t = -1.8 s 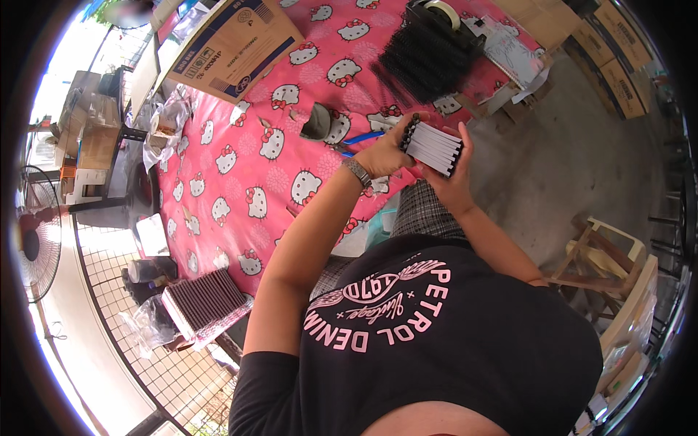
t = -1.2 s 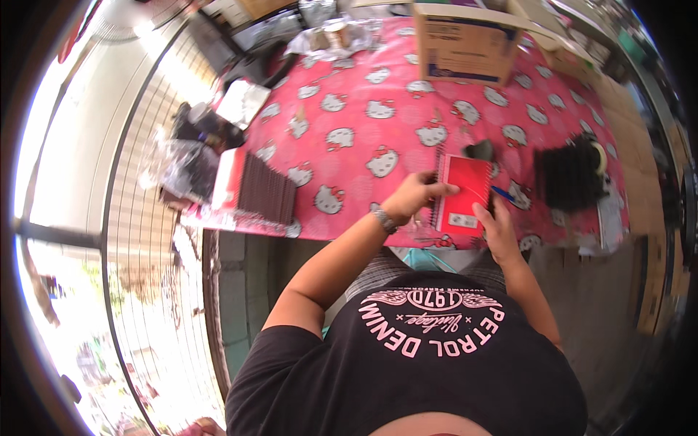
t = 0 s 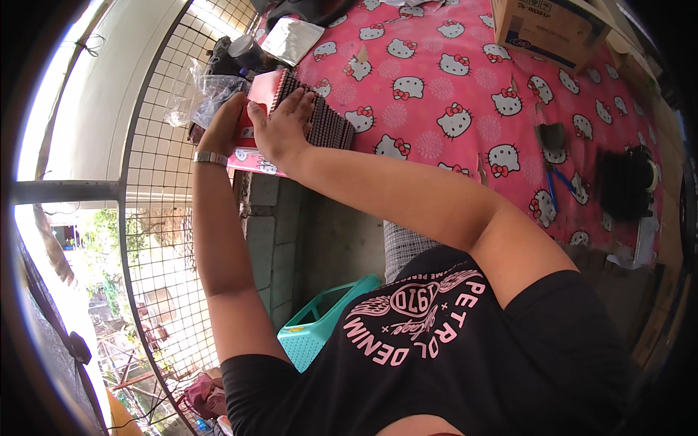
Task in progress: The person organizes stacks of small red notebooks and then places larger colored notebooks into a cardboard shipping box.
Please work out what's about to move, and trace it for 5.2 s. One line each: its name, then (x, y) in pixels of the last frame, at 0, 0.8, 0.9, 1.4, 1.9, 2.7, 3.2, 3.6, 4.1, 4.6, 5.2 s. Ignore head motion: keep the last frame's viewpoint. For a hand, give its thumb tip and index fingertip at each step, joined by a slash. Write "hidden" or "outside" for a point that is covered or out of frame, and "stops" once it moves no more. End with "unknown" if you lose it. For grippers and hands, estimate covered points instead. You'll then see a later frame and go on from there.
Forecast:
small bunch of red spiral notebooks: (265, 98) (262, 112) stops
blue-handled cutting pliers: (556, 181) (552, 178) (553, 169) (303, 139) (283, 139) (294, 133) (298, 135) (300, 141) (308, 142) (309, 145) (311, 151)
left hand: (248, 97)/(258, 104) (293, 156)/(281, 164) (293, 159)/(285, 169) (289, 160)/(277, 170) (266, 157)/(269, 159) (250, 164)/(262, 159) (264, 162)/(267, 163) (274, 163)/(274, 165) (276, 163)/(277, 165) (283, 165)/(281, 165) (292, 166)/(288, 164)
right hand: (250, 105)/(300, 91) (549, 189)/(562, 167) (547, 178)/(557, 162) (326, 146)/(317, 123) (308, 128)/(295, 114) (308, 118)/(305, 112) (314, 121)/(312, 115) (314, 131)/(316, 128) (318, 128)/(320, 125) (320, 131)/(322, 128) (322, 136)/(325, 132)

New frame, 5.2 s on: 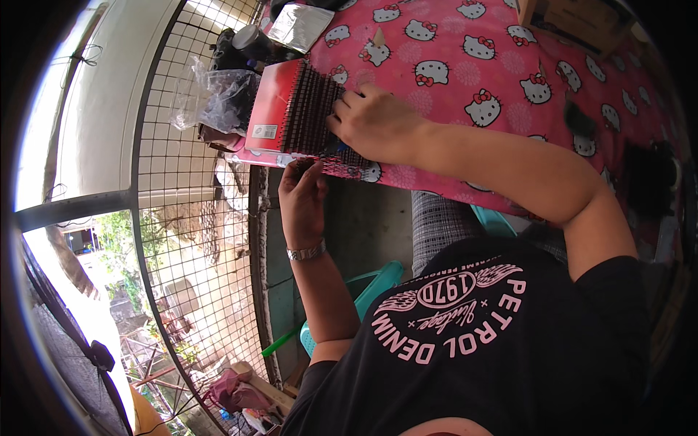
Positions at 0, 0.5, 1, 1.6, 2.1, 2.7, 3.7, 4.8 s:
blue-handled cutting pliers: (337, 147) (339, 151) (343, 149) (354, 143) (356, 145) (357, 152) (361, 158) (367, 157)
left hand: (315, 162)/(310, 159) (320, 163)/(311, 159) (323, 165)/(313, 159) (327, 163)/(315, 161) (330, 164)/(318, 161) (338, 168)/(323, 164) (347, 171)/(329, 164) (347, 172)/(332, 167)
right hand: (347, 129)/(349, 123) (354, 133)/(355, 128) (358, 136)/(358, 132) (364, 130)/(363, 124) (366, 132)/(364, 128) (365, 137)/(365, 133) (373, 146)/(371, 139) (376, 144)/(376, 139)

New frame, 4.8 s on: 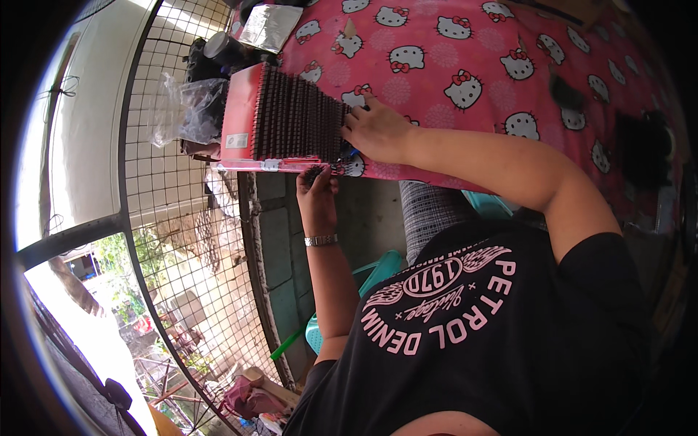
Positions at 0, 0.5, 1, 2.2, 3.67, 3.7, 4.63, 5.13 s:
blue-handled cutting pliers: (347, 153) (347, 157) (345, 156) (354, 158) (357, 161) (357, 161) (400, 148) (427, 10)
left hand: (329, 170)/(314, 166) (335, 170)/(319, 168) (338, 169)/(320, 167) (338, 171)/(323, 167) (347, 171)/(330, 167) (348, 172)/(331, 166) (227, 148)/(216, 149) (178, 114)/(172, 90)
right hand: (354, 138)/(354, 134) (357, 142)/(359, 139) (354, 144)/(357, 143) (363, 145)/(364, 142) (366, 147)/(366, 144) (365, 148)/(366, 145) (407, 145)/(398, 133) (397, 4)/outside

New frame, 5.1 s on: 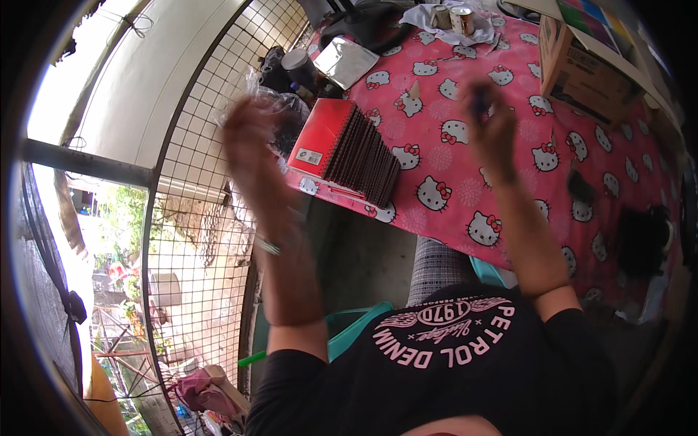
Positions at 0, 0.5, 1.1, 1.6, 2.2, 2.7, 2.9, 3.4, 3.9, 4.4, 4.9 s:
blue-handled cutting pliers: (479, 104) (607, 26) (344, 198) (354, 193) (348, 197) (356, 192) (355, 206) (358, 200) (363, 195) (367, 192) (368, 210)
left hand: (258, 122)/(256, 97) (529, 226)/(564, 241) (334, 155)/(318, 141) (326, 155)/(324, 137) (330, 170)/(324, 140) (328, 173)/(324, 137) stops

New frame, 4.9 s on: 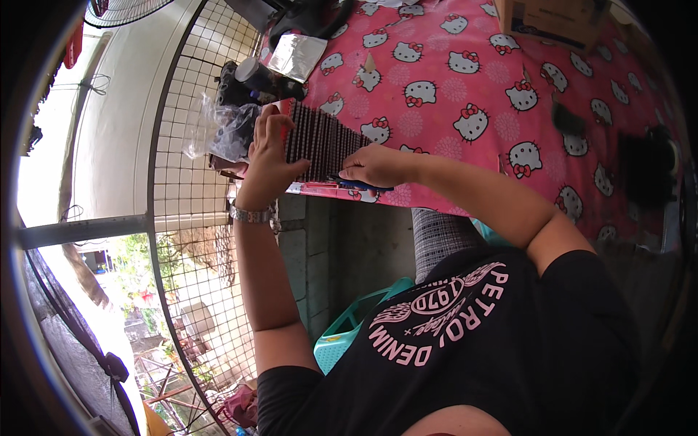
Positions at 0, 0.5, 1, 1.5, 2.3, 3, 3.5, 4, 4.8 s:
blue-handled cutting pliers: (354, 184) (352, 174) (354, 174) (356, 173) (361, 178) (362, 181) (366, 184) (370, 182) (373, 181)
right hand: (344, 187)/(349, 183) (349, 181)/(350, 169) (357, 181)/(351, 165) (356, 182)/(354, 168) (365, 196)/(359, 172) (361, 195)/(359, 177) (365, 196)/(365, 185) (366, 188)/(368, 177) (371, 190)/(371, 178)

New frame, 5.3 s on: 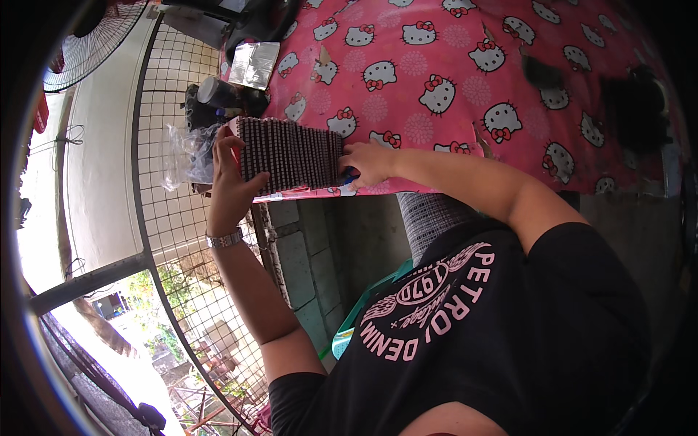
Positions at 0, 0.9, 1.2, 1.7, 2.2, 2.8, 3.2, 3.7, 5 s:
small bunch of red spiral notebooks: (238, 150) (238, 150) (238, 150) (238, 150) (238, 150) (238, 150) (238, 150) (238, 150) (234, 167)
blue-handled cutting pliers: (349, 174) (355, 177) (353, 178) hidden hidden hidden hidden hidden (406, 110)
right hand: (353, 188)/(345, 170) (357, 188)/(353, 172) (359, 190)/(356, 176) (360, 188)/(357, 175) (357, 187)/(359, 176) (353, 185)/(357, 176) (360, 188)/(355, 177) (360, 183)/(357, 164) (326, 158)/(324, 145)

